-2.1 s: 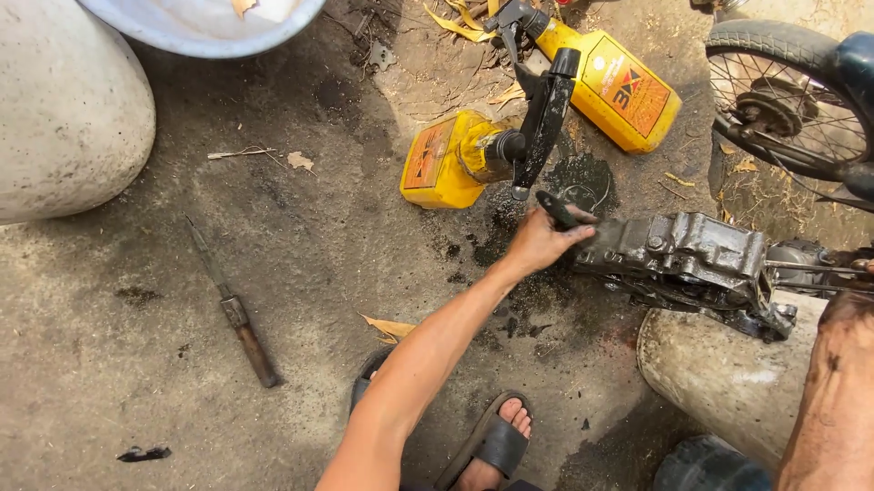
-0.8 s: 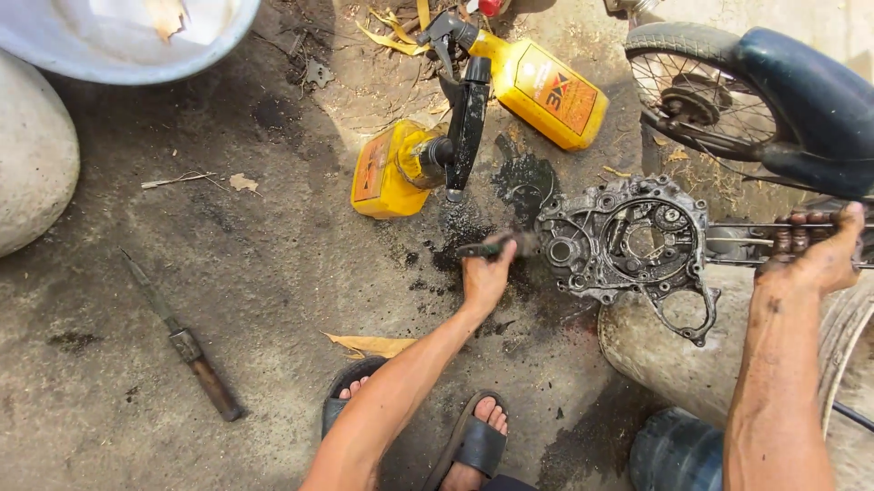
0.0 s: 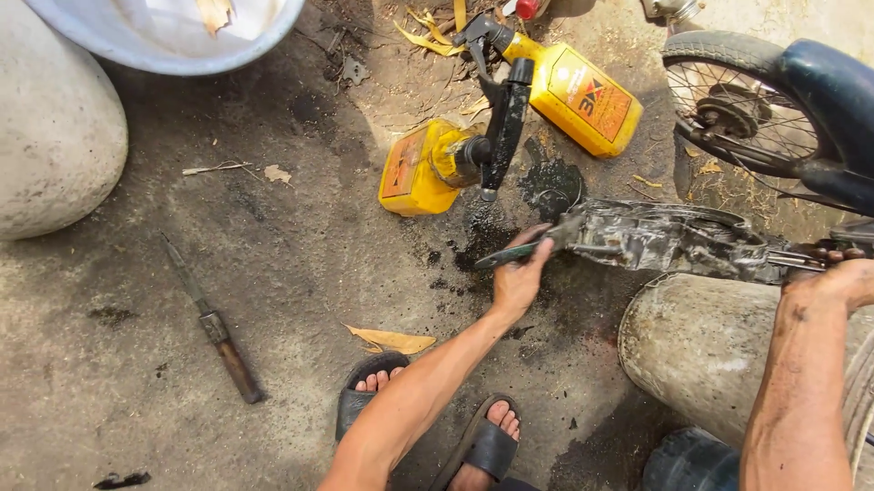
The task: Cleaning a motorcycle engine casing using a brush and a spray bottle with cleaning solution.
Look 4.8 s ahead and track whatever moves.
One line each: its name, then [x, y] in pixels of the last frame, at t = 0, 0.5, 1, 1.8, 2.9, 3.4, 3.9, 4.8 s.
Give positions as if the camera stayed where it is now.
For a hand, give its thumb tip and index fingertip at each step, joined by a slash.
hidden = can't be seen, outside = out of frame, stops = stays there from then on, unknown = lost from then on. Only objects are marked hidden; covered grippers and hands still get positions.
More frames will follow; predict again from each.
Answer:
grey metal engine casing with long studs: [658, 239] [674, 229] [665, 220] [693, 221] [668, 214] [653, 235] [662, 235] [649, 234]
dark green-handled paintbrush: [519, 251] [525, 209] [621, 229] [707, 245] [679, 175] [602, 188] [626, 194] [606, 184]
left hand: [548, 245]/[546, 226] [555, 206]/[553, 191] [639, 234]/[659, 217] [736, 249]/[756, 248] [688, 199]/[701, 183] [586, 209]/[588, 198] [642, 216]/[654, 200] [599, 214]/[607, 206]
right hand: outside/[864, 257] outside outside outside [842, 241]/outside [858, 244]/[858, 247] [861, 255]/[867, 259] [854, 267]/[868, 287]

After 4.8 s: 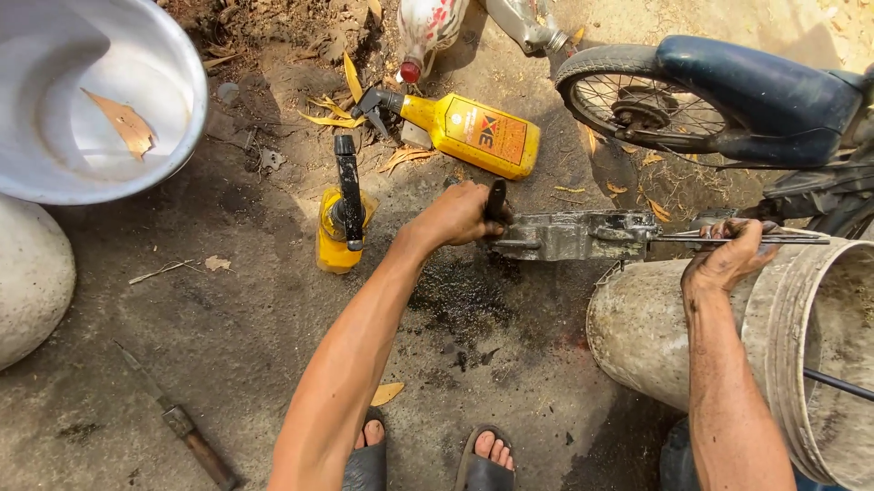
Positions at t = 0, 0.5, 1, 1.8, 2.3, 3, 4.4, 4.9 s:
grey metal engine casing with long studs: [574, 236] [576, 221] [583, 217] [597, 238] [571, 236] [564, 230] [586, 242] [589, 229]
dark green-handled paintbrush: [496, 205] [464, 251] [545, 236] [694, 150] [632, 158] [490, 218] [577, 219] [555, 241]
left hand: [497, 232]/[504, 223] [486, 250]/[486, 227] [575, 231]/[586, 216] [660, 204]/[658, 169] [599, 200]/[612, 172] [526, 232]/[531, 211] [612, 224]/[616, 206] [583, 255]/[591, 240]
right hand: [744, 223]/[772, 237] [745, 220]/[782, 250] [715, 216]/[760, 240] [638, 244]/[643, 245] [629, 265]/[636, 270] [721, 213]/[730, 211] [720, 214]/[686, 224] [748, 224]/[706, 222]

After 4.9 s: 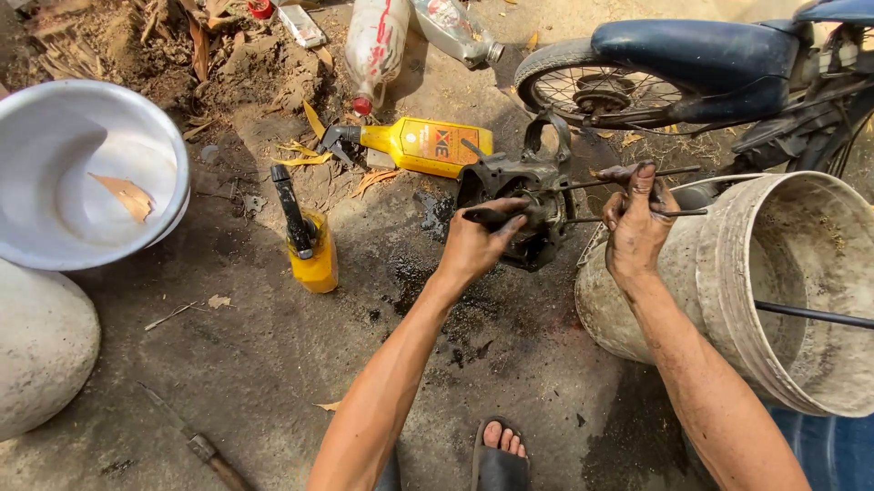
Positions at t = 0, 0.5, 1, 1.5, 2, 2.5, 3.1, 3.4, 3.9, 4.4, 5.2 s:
grey metal engine casing with long studs: [522, 200] [512, 198] [513, 192] [522, 196] [523, 198] [523, 194] [526, 196] [530, 194] [529, 196] [525, 204] [472, 211]
dark green-handled paintbrush: [494, 217] [501, 225] [519, 211] [485, 207] [496, 195] [487, 209] [473, 207] [457, 212] [488, 220] [496, 245] [367, 347]
left hand: [520, 225]/[525, 210] [517, 234]/[522, 221] [538, 219]/[544, 207] [508, 225]/[509, 213] [509, 214]/[520, 201] [487, 221]/[502, 201] [486, 212]/[489, 200] [476, 204]/[477, 195] [494, 224]/[494, 211] [511, 253]/[516, 241] [384, 344]/[378, 329]
right hand: [650, 166]/[621, 174] [636, 170]/[610, 182] [642, 174]/[616, 184] [655, 166]/[630, 178] [655, 175]/[629, 187] [667, 158]/[639, 170] [665, 156]/[645, 169] [675, 152]/[649, 163] [676, 162]/[655, 161] [686, 185]/[665, 189] [639, 220]/[621, 229]

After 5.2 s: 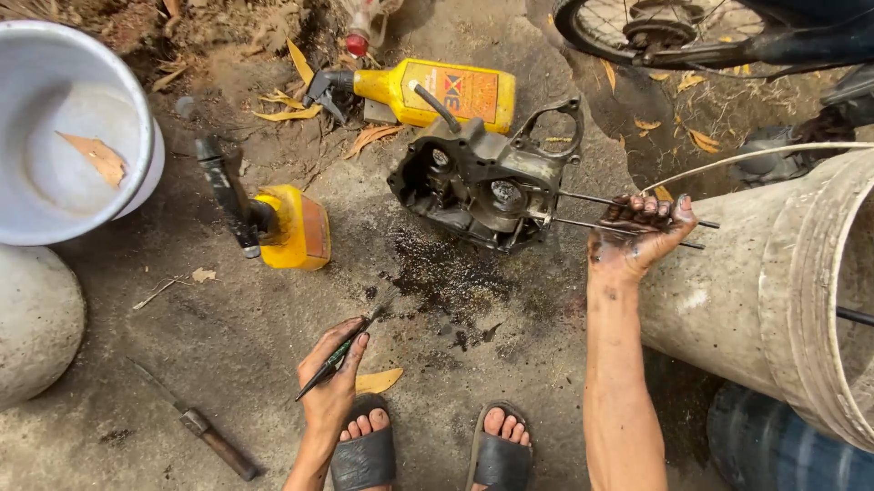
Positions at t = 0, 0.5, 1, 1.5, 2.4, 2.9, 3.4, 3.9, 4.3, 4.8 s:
grey metal engine casing with long studs: [481, 181] [478, 181] [462, 203] [459, 214] [458, 221] [458, 227] [487, 207] [504, 206] stops
dark green-handled paintbrush: [344, 346] [477, 313] [488, 297] [466, 323] [455, 312] [452, 322] [290, 333] [243, 324] stops
yellow spray bottle with long black sprayer head: [284, 226] [284, 226] [284, 226] [284, 226] [284, 226] [284, 226] [284, 226] [284, 226] [301, 197] [367, 363]
left hand: [367, 341]/[361, 322] [483, 326]/[489, 299] [476, 300]/[492, 281] [459, 353]/[469, 327] [444, 336]/[455, 314] [443, 331]/[460, 313] [277, 342]/[294, 343] [331, 223]/[196, 196] [288, 156]/[241, 85] [472, 309]/[470, 265]
right hand: [690, 203]/[664, 214] [674, 239]/[642, 246] [607, 299]/[582, 301] [571, 335]/[553, 323] [550, 351]/[541, 333] [541, 363]/[533, 337] [612, 318]/[591, 302] [582, 308]/[562, 300] [464, 293]/[473, 263] [462, 316]/[467, 279]

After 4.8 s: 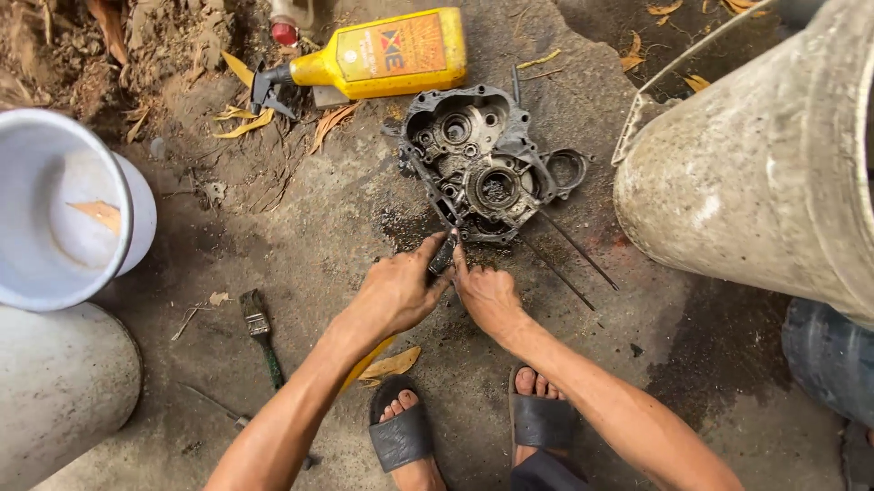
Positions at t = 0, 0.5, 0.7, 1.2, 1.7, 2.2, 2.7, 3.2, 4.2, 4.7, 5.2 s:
grey metal engine casing with long studs: [478, 161] [478, 161] [478, 161] [478, 161] [478, 161] [478, 161] [478, 161] [483, 170] [495, 139] [515, 126] [503, 131]
dark green-handled paintbrush: [261, 334] [261, 334] [261, 334] [261, 334] [261, 334] [261, 334] [261, 334] [267, 335] [282, 338] [383, 256] [484, 240]
yellow spray bottle with long black sprayer head: [369, 355] [380, 381] [379, 376] [387, 377] [409, 371] [419, 362] [417, 357] [250, 226] [271, 194] stops
left hand: [446, 283]/[439, 237] [484, 265]/[454, 250] [484, 260]/[455, 250] [487, 263]/[459, 245] [476, 257]/[458, 239] [502, 260]/[486, 243] [491, 250]/[480, 228] [163, 193]/[108, 158] [281, 379]/[271, 357] [402, 255]/[395, 250] [485, 245]/[489, 227]
right hand: [462, 288]/[458, 249] [470, 275]/[475, 240] [469, 271]/[468, 240] [471, 271]/[474, 239] [513, 277]/[514, 242] [551, 246]/[568, 233] [515, 220]/[510, 215] [549, 219]/[575, 205] [593, 155]/[633, 144] [589, 150]/[635, 160] [565, 162]/[613, 169]

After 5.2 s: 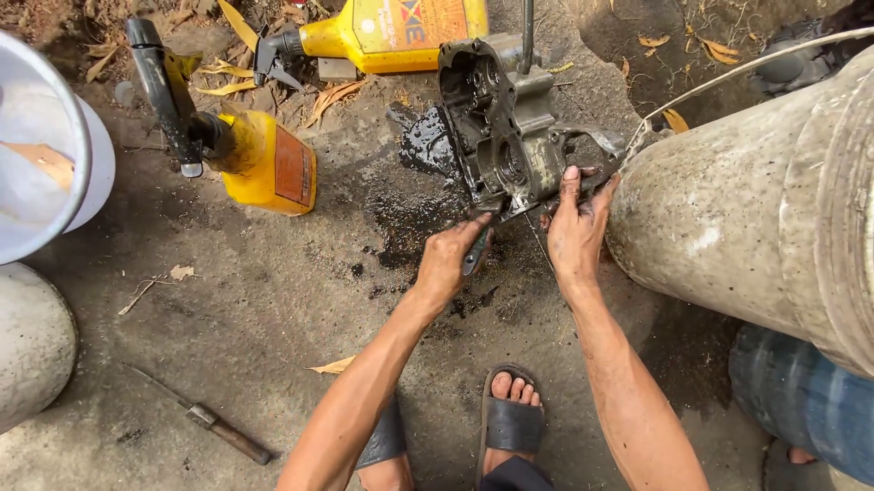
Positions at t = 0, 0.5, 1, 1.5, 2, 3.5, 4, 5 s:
grey metal engine casing with long studs: [512, 132] [509, 126] [511, 129] [532, 131] [524, 141] [518, 140] [522, 145] [515, 143]
dark green-handled paintbrush: [479, 239] [485, 235] [483, 234] [478, 227] [455, 199] [454, 218] [452, 187] [453, 187]
left hand: [483, 244]/[489, 227] [468, 242]/[492, 224] [469, 245]/[491, 223] [482, 232]/[491, 219] [472, 215]/[475, 204] [477, 208]/[481, 211] [475, 187]/[473, 190] [477, 186]/[474, 196]
right hand: [579, 172]/[616, 185] [576, 171]/[612, 176] [569, 167]/[611, 176] [610, 179]/[609, 180] [610, 207]/[604, 210] [597, 183]/[590, 196] [610, 198]/[602, 206] [610, 191]/[601, 196]

